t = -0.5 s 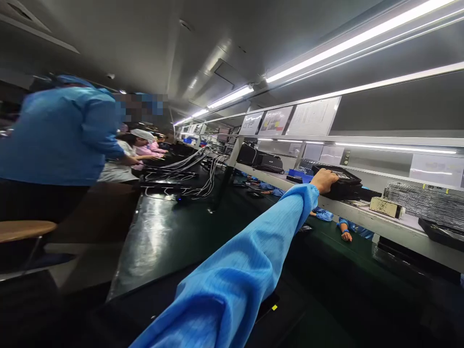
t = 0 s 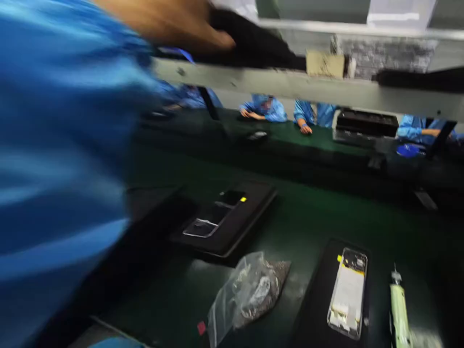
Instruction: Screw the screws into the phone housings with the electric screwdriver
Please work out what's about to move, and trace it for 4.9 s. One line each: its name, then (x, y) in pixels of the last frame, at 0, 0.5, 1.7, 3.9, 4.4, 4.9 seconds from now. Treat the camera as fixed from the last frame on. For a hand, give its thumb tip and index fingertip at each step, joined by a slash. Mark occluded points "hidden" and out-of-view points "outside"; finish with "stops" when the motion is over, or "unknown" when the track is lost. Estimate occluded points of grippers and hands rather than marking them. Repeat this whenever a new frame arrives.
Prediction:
white electric screwdriver: (399, 313) (399, 313) outside (438, 323) (403, 260) (372, 250)
clear plastic bag of screws: (248, 291) (248, 291) (278, 260) stops

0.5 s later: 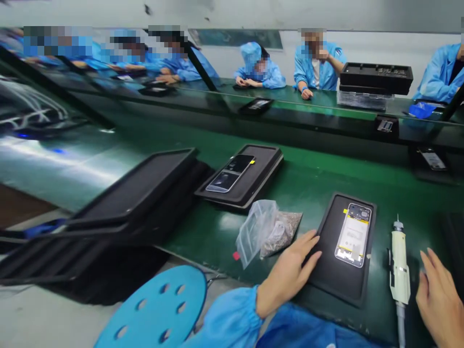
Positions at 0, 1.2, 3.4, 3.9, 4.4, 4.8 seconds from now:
white electric screwdriver: (399, 266) (438, 279) (424, 242) (395, 189) (364, 186) (357, 186)
clear plastic bag of screws: (267, 232) (285, 210) (280, 205) stops
left hand: (320, 256)/(324, 239) (273, 196)/(277, 205) (266, 201)/(267, 203) (346, 214)/(346, 211) (349, 220)/(347, 208) (350, 222)/(347, 208)
right hand: (422, 276)/(419, 253) (446, 251)/(430, 248) (407, 215)/(409, 206) (358, 182)/(368, 178) (349, 188)/(359, 181) (345, 189)/(356, 182)

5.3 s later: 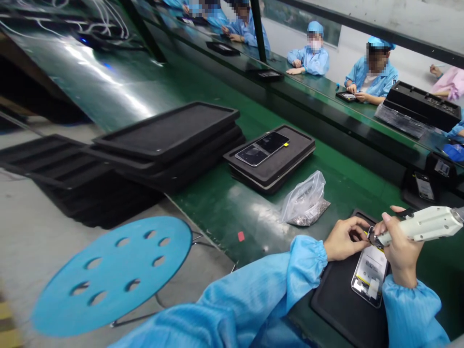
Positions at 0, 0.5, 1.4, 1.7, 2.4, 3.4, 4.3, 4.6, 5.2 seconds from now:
white electric screwdriver: (425, 225) (434, 219) (409, 205) (406, 205) (461, 237) outside outside outside (447, 236)
left hand: (372, 246)/(370, 229) (369, 259)/(373, 243) (369, 257)/(375, 240) (369, 257)/(375, 240) (309, 205)/(318, 202) (307, 205)/(306, 209) (297, 185)/(298, 188) (368, 237)/(367, 241) (372, 244)/(373, 248)
right hand: (384, 214)/(394, 210) (397, 205)/(410, 205) (381, 199)/(390, 199) (378, 201)/(387, 201) (433, 215)/(451, 211) outside (447, 228)/(460, 224) (438, 227)/(448, 223) (400, 222)/(410, 218)

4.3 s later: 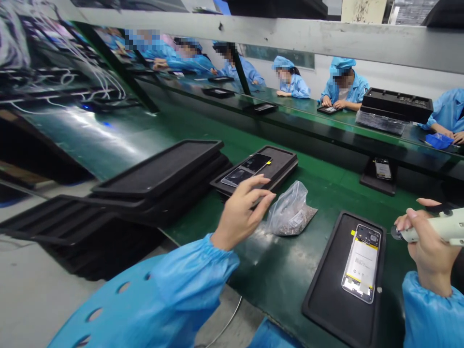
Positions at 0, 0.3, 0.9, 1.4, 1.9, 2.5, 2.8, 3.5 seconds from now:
white electric screwdriver: (444, 229) (438, 224) (411, 217) (407, 219) (397, 220) (398, 217) (420, 210) (397, 202)
left hand: (272, 196)/(275, 199) (346, 233)/(347, 237) (358, 240)/(360, 244) (358, 246)/(363, 247) (360, 248)/(361, 248) (364, 254)/(356, 246) (365, 256)/(363, 238) (365, 261)/(365, 240)
right hand: (406, 209)/(422, 203) (399, 209)/(411, 204) (369, 212)/(380, 207) (365, 214)/(376, 208) (361, 216)/(372, 210) (359, 216)/(370, 207) (381, 204)/(394, 201) (371, 200)/(380, 198)

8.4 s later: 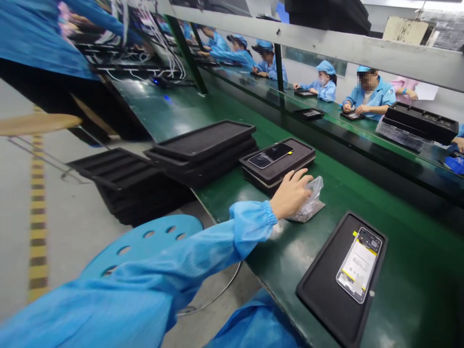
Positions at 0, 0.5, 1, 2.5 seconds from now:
white electric screwdriver: hidden hidden (434, 275) (422, 231)
clear plastic bag of screws: (310, 201) (305, 199) (299, 195) (299, 195)

